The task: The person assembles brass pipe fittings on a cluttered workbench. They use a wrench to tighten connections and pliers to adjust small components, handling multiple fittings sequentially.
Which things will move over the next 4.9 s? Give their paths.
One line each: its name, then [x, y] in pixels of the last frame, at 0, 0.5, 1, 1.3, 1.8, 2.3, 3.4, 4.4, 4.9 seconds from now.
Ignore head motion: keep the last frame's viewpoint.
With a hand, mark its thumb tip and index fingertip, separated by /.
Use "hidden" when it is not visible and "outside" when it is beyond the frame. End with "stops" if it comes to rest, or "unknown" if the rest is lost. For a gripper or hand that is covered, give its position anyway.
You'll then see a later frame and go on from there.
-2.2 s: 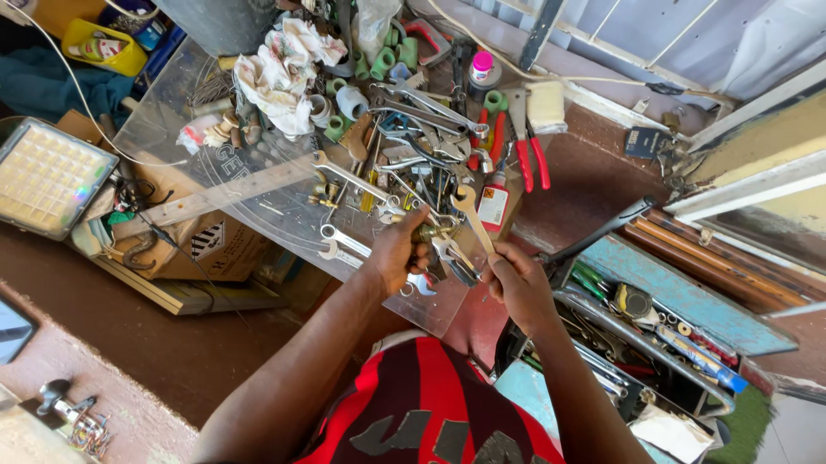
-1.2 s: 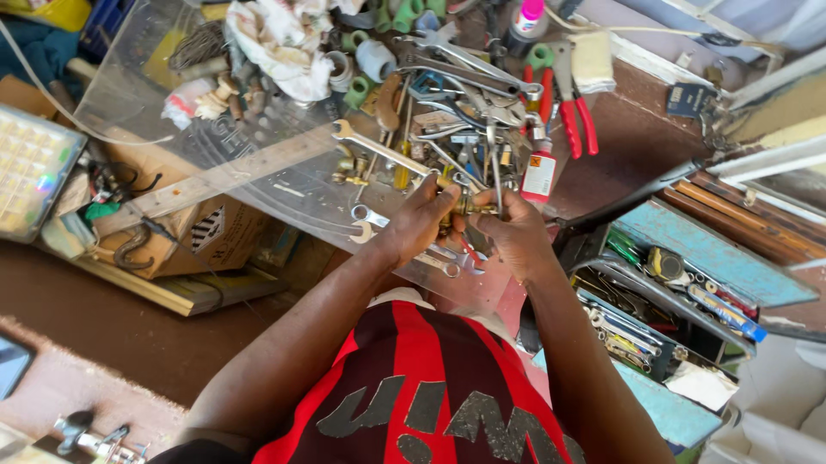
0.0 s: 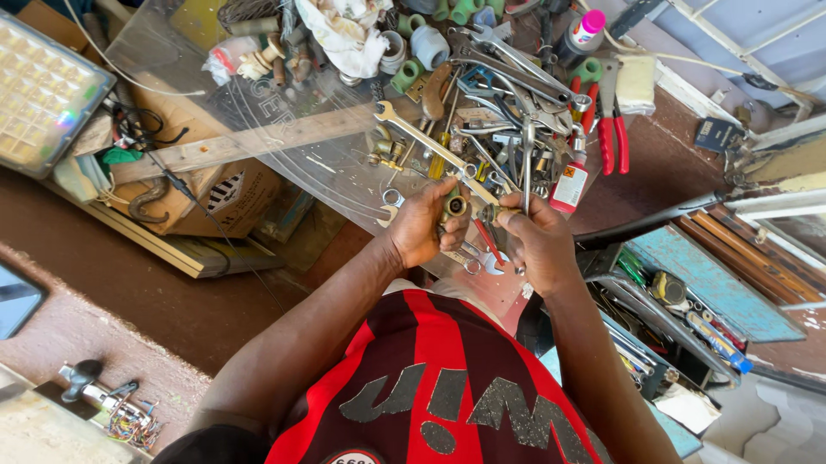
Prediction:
silver combination wrench: [527, 183] [521, 186] [509, 190] [499, 212] [467, 212] [468, 207] [463, 202] stops
greenish brass tap body: [456, 206] [457, 208] [457, 208] [443, 212] [424, 213] [433, 209] [445, 212] [459, 211] [447, 219]
brass tap valve head: [490, 213] [490, 218] [481, 223] [469, 223] hidden hidden [493, 246] [488, 226] [476, 220]
left hand: [450, 175]/[464, 199] [459, 176]/[469, 203] [476, 205]/[481, 211] [459, 212]/[459, 215] [441, 202]/[438, 207] [445, 205]/[438, 212] [436, 178]/[467, 203] [453, 183]/[466, 203] [464, 196]/[468, 209]
right hand: [507, 218]/[505, 207] [510, 222]/[501, 213] [493, 228]/[490, 219] [482, 228]/[482, 224] [479, 229]/[483, 216] [478, 221]/[483, 210] [489, 220]/[481, 224] [474, 219]/[475, 220] [484, 219]/[479, 219]

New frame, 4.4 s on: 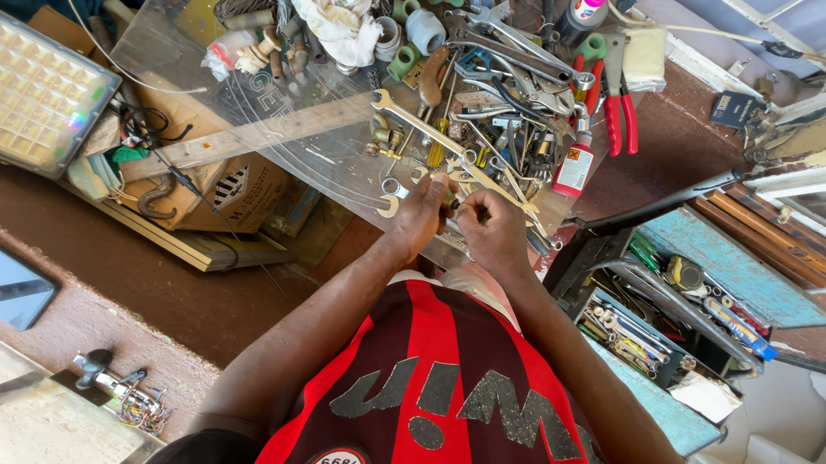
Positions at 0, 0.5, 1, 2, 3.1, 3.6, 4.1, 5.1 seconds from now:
greenish brass tap body: [448, 202] [435, 212] [439, 211] [359, 154] [357, 118] stops
brass tap valve head: [479, 215] [459, 208] [454, 202] [482, 227] [496, 220] [468, 196] [505, 209] [458, 14]
small valve plug with black washer: hidden hidden hidden hidden hidden [452, 191] [447, 191] [394, 155]
left hand: [439, 174]/[455, 192] [451, 187]/[457, 199] [451, 187]/[451, 201] [367, 149]/[373, 154] [325, 129]/[329, 105] [442, 188]/[443, 174] [442, 195]/[443, 185] [391, 158]/[391, 152]
right hand: [464, 209]/[465, 210] [475, 207]/[469, 208] [474, 209]/[465, 203] [483, 203]/[475, 201] [489, 201]/[481, 200] [472, 199]/[465, 199] [474, 201]/[467, 182] [422, 97]/[418, 87]

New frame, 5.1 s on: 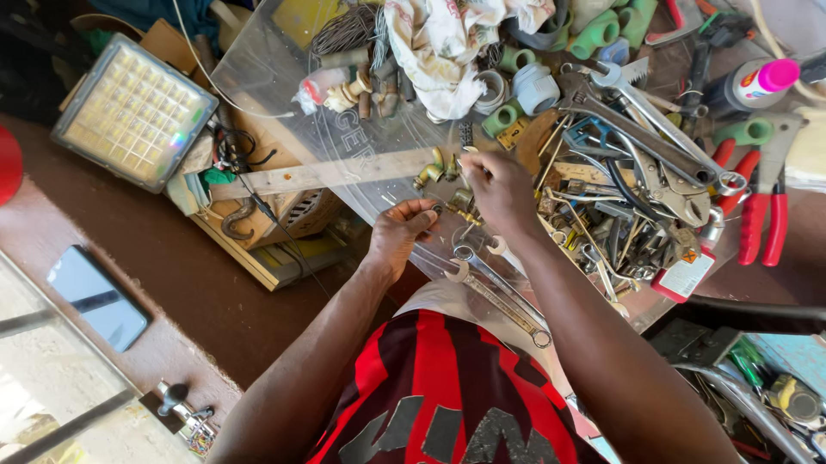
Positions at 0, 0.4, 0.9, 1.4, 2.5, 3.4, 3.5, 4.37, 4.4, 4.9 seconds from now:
brass tap valve head: [466, 153] [415, 176] stops
brass tap body with curved spout: [462, 209] [462, 209] [462, 209] [436, 208] [467, 221] [450, 222] [448, 224] [431, 235] [430, 235] [418, 210]
small valve plug with black washer: [436, 210] [450, 223] [457, 235] [478, 255] [490, 246] [505, 242] [502, 243] [464, 259] [463, 259] [471, 250]
left hand: [432, 213]/[434, 207] [447, 224]/[449, 217] [446, 235]/[449, 228] [438, 208]/[436, 188] [463, 232]/[471, 213] [459, 245]/[462, 224] [461, 250]/[465, 228] [455, 256]/[453, 247] [455, 256]/[452, 248] [440, 222]/[433, 215]
right hand: [467, 165]/[465, 155] [457, 235]/[459, 220] [471, 241]/[465, 233] [491, 260]/[486, 254] [504, 255]/[496, 243] [508, 248]/[500, 241] [505, 249]/[498, 242] [463, 260]/[468, 256] [462, 261]/[467, 257] [477, 249]/[476, 248]

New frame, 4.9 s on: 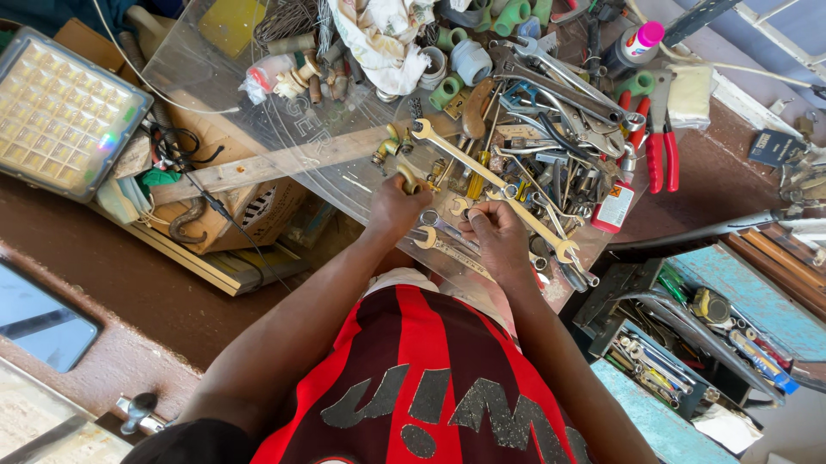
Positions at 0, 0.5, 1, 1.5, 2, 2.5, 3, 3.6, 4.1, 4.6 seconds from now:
brass tap body with curved spout: [409, 180] [433, 150] [446, 184] [445, 184] [439, 183] [435, 188] [434, 197] [426, 195] [432, 199] [433, 198]
small valve plug with black washer: [467, 214] [480, 204] [476, 197] [483, 202] [492, 200] [491, 204] [488, 204] [483, 209] [477, 214] [485, 221]
left hand: [431, 191]/[421, 187] [445, 165]/[430, 156] [466, 203]/[466, 184] [468, 203]/[470, 188] [462, 199]/[463, 186] [457, 200]/[460, 190] [454, 211]/[458, 201] [447, 206]/[448, 195] [451, 215]/[456, 201] [451, 218]/[456, 204]
right hand: [473, 212]/[472, 211] [490, 210]/[486, 200] [481, 201]/[479, 188] [487, 209]/[482, 190] [495, 212]/[491, 190] [493, 215]/[493, 196] [491, 215]/[489, 196] [487, 219]/[486, 201] [481, 224]/[480, 207] [485, 228]/[489, 213]

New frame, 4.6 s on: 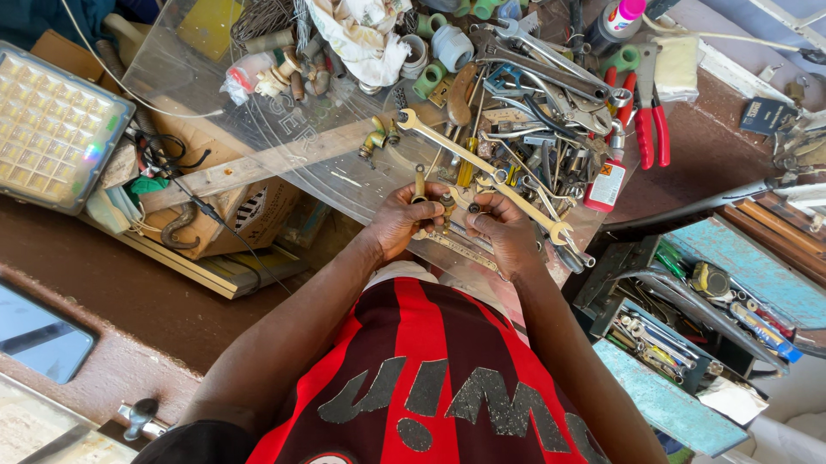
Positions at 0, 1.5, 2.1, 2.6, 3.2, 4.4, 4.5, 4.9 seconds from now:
brass tap body with curved spout: [419, 189] [407, 193] [391, 186] [386, 184] [385, 173] [423, 182] stops
small valve plug with black washer: [474, 209] [470, 213] [467, 208] [456, 194] [450, 195] [453, 200] stops
left hand: [439, 208]/[444, 194] [423, 208]/[424, 190] [412, 201]/[409, 182] [409, 205]/[400, 187] [409, 186]/[399, 172] [442, 195]/[445, 195] stops
right hand: [474, 216]/[477, 201] [466, 219]/[458, 203] [465, 217]/[457, 195] [461, 198]/[451, 188] [447, 199]/[449, 185] [462, 207]/[458, 195] stops

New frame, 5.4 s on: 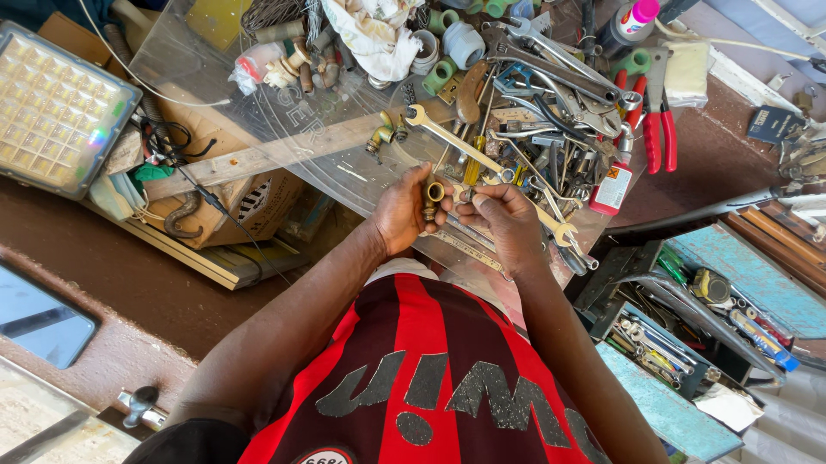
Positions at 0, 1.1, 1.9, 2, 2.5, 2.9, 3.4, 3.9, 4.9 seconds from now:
brass tap body with curved spout: [434, 193] [389, 169] stops
left hand: [426, 162]/[447, 190] [392, 185]/[383, 170] [456, 203]/[456, 187] [451, 200]/[454, 187] [453, 195]/[457, 190] [454, 195]/[460, 183] [454, 212]/[454, 202] [415, 167]/[416, 159] [461, 206]/[462, 189]
right hand: [481, 198]/[477, 192] [478, 203]/[470, 193] [471, 200]/[464, 192] [471, 199]/[464, 193] [468, 202]/[467, 188] [464, 204]/[466, 196] [466, 204]/[464, 199] [473, 200]/[471, 185] [477, 201]/[471, 193]

